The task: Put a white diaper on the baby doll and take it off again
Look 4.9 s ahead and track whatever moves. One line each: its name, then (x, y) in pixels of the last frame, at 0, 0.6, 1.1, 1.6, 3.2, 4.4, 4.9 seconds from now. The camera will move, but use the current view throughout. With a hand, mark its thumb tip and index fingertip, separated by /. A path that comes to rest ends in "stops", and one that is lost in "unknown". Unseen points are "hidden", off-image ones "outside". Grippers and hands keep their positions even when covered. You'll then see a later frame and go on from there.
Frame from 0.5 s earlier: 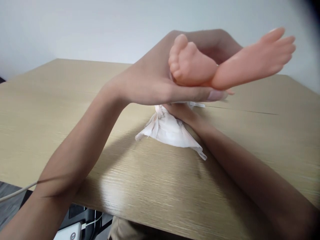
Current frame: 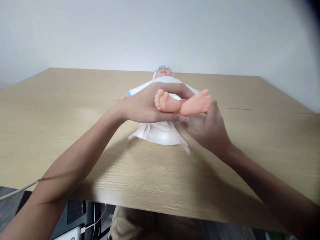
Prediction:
baby doll in white outfit: (163, 93) (166, 99) stops
white diaper with orange print: (160, 129) (160, 129) (160, 129) (162, 128) (166, 107) (169, 112) (167, 113)
left hand: (187, 121)/(195, 106) (137, 132)/(147, 134) (135, 133)/(150, 134) (143, 140)/(148, 137) (159, 90)/(151, 98) (178, 87)/(177, 87) (187, 116)/(181, 103)
right hand: (179, 118)/(187, 106) (191, 133)/(177, 131) (191, 132)/(176, 127) (180, 137)/(167, 130) unknown

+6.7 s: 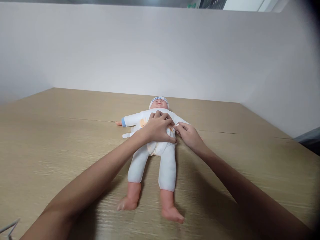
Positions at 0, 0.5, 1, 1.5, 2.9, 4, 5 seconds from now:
left hand: (176, 141)/(173, 127) (174, 139)/(174, 123) (175, 140)/(174, 123) (150, 130)/(154, 124) (145, 120)/(142, 124) (147, 118)/(143, 122) (154, 153)/(144, 151)
right hand: (175, 126)/(181, 132) (170, 122)/(173, 130) (175, 139)/(172, 128) (174, 141)/(168, 126) (149, 111)/(156, 119) (150, 121)/(156, 120) (163, 158)/(165, 159)

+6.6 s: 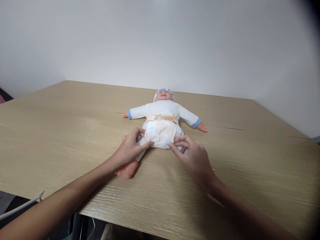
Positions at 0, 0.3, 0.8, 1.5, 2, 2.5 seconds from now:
left hand: (154, 142)/(147, 135) (153, 138)/(146, 133) (155, 140)/(149, 136) (152, 140)/(148, 141) (147, 130)/(145, 139) (147, 131)/(146, 138)
right hand: (169, 142)/(176, 144) (169, 141)/(170, 146) (168, 142)/(170, 145) (169, 144)/(170, 147) (168, 144)/(171, 145) (169, 143)/(175, 146)

